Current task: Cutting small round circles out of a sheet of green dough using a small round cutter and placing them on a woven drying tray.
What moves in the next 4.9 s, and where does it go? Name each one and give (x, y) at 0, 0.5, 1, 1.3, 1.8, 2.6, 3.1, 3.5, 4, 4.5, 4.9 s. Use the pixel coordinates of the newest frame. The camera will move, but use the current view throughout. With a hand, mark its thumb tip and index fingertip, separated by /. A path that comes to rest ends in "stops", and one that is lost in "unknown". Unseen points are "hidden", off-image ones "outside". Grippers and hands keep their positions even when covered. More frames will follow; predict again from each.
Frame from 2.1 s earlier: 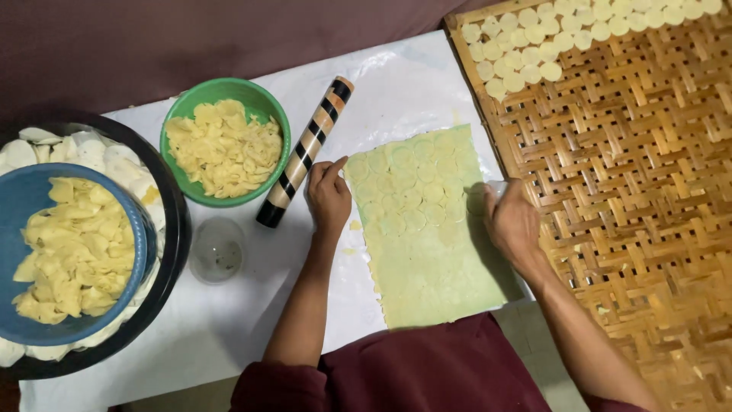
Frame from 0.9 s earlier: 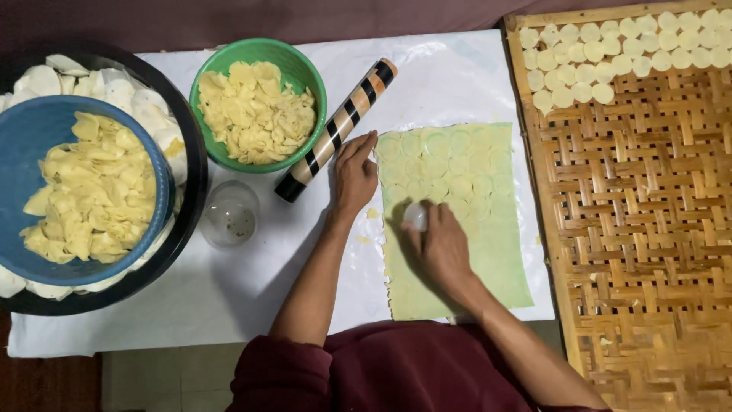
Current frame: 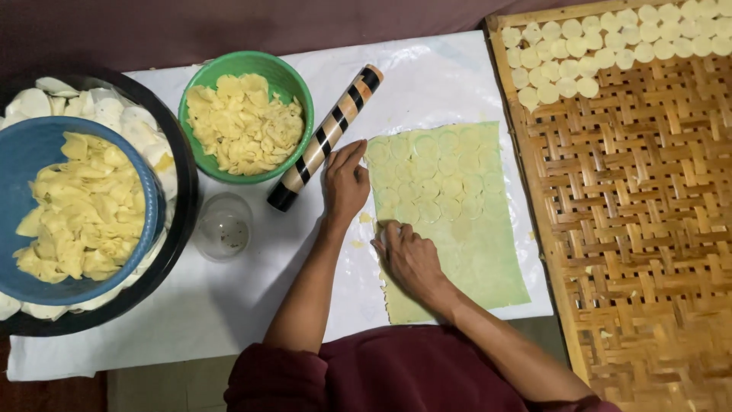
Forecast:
small translucent round cutter: (389, 232) (410, 224) (409, 228) (411, 226) (445, 226) (436, 223) (469, 221) (459, 219) (459, 219) (481, 220) (484, 215)
right hand: (375, 243)/(396, 230) (402, 229)/(417, 219) (400, 234)/(421, 230) (398, 234)/(418, 225) (437, 231)/(449, 220) (421, 232)/(440, 223) (462, 228)/(476, 215) (445, 221)/(465, 220) (442, 227)/(453, 217) (469, 224)/(486, 214) (469, 218)/(487, 217)

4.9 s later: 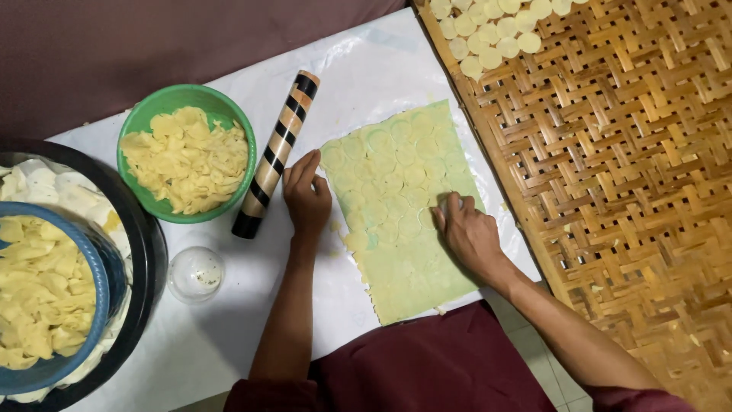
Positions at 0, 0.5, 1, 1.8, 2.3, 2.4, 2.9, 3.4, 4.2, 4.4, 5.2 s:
small translucent round cutter: (448, 205) (469, 204) (468, 194) (440, 108) (380, 197) (373, 229) (360, 230) (381, 218) (384, 220) (380, 221) (406, 214)
green dough sheet: (412, 212) (412, 212) (412, 212) (408, 210) (404, 182) stops
right hand: (434, 211)/(452, 206) (462, 215)/(477, 198) (453, 204)/(470, 198) (438, 90)/(443, 110) (372, 208)/(385, 186) (362, 238)/(374, 216) (350, 240)/(371, 224) (370, 229)/(384, 212) (372, 233)/(390, 218) (369, 235)/(385, 218) (391, 222)/(414, 208)

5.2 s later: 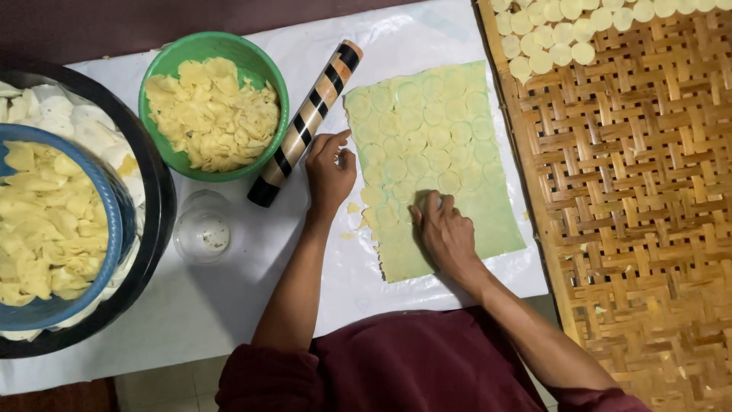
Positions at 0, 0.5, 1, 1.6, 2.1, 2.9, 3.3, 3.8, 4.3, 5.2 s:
small translucent round cutter: (429, 204) (435, 202) (452, 199) (455, 200) (475, 194) (509, 196) (500, 190) (515, 188) (492, 242) (379, 194)
green dough sheet: (432, 171) (432, 171) (432, 171) (432, 171) (432, 171) (432, 171) (432, 171) (432, 171) (430, 164) (419, 130)
left hand: (341, 152)/(350, 134) (341, 152)/(350, 136) (342, 153)/(350, 137) (343, 153)/(351, 137) (345, 151)/(352, 135) (345, 150)/(352, 136) (346, 147)/(352, 133) (341, 146)/(348, 131) (339, 141)/(335, 114) (339, 145)/(333, 115)
right hand: (413, 210)/(437, 199) (426, 206)/(436, 196) (439, 208)/(459, 196) (449, 202)/(459, 195) (464, 201)/(484, 192) (501, 203)/(517, 189) (483, 195)/(503, 194) (504, 190)/(516, 183) (500, 242)/(493, 241) (367, 205)/(386, 190)

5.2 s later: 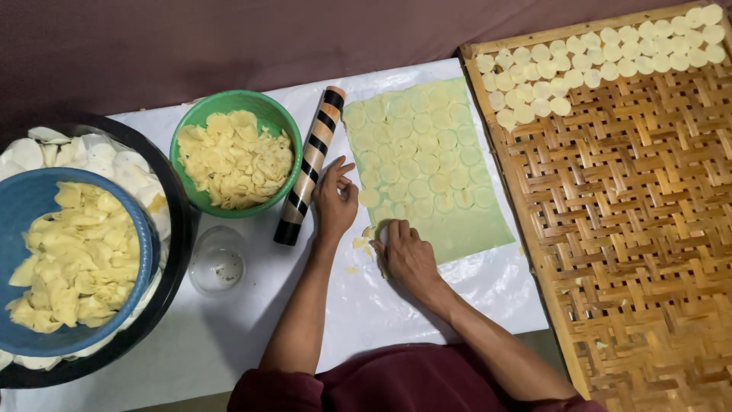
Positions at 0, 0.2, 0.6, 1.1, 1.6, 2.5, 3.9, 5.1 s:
small translucent round cutter: (388, 232) (385, 231) (383, 231) (415, 228) (407, 225) (438, 226) (454, 216) (474, 214)
right hand: (376, 243)/(394, 229) (374, 238)/(397, 229) (379, 248)/(390, 232) (408, 238)/(423, 220) (394, 234)/(407, 222) (430, 233)/(444, 217) (441, 218)/(461, 216) (460, 218)/(478, 211)

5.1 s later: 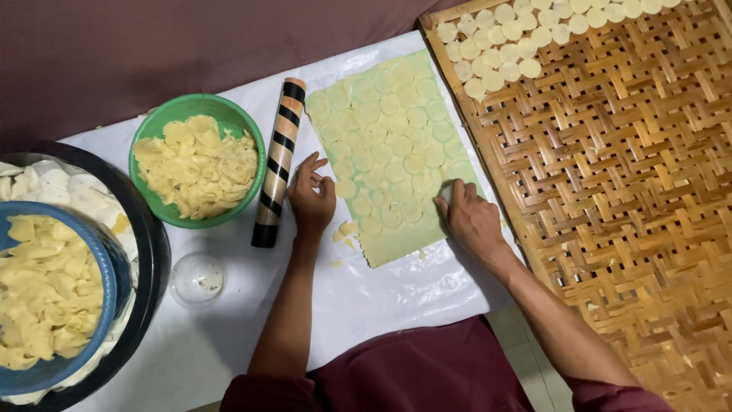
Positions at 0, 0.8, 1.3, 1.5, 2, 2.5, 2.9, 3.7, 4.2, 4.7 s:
small translucent round cutter: (451, 193) (482, 195) (473, 182) (471, 178) (494, 213) (467, 214) (461, 213) (443, 216) (440, 219) (418, 221)
right hand: (437, 200)/(455, 190) (467, 202)/(488, 189) (458, 190)/(478, 184) (457, 188)/(482, 182) (488, 209)/(499, 211) (453, 218)/(480, 208) (445, 220)/(468, 212) (429, 222)/(450, 216) (427, 228)/(446, 219) (404, 226)/(426, 224)

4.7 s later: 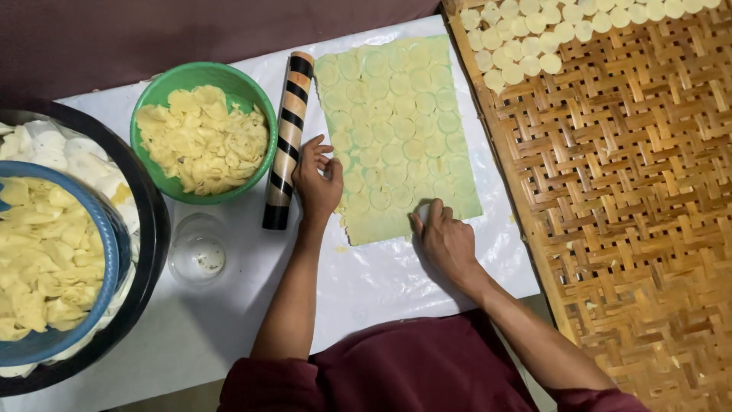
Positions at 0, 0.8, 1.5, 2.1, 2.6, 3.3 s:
small translucent round cutter: (427, 212) (410, 215) (408, 212) (383, 218) (384, 218) (365, 221)
right hand: (413, 216)/(434, 215) (398, 225)/(416, 211) (400, 222)/(416, 211) (373, 231)/(385, 211) (374, 230)/(391, 214) (354, 236)/(370, 214)

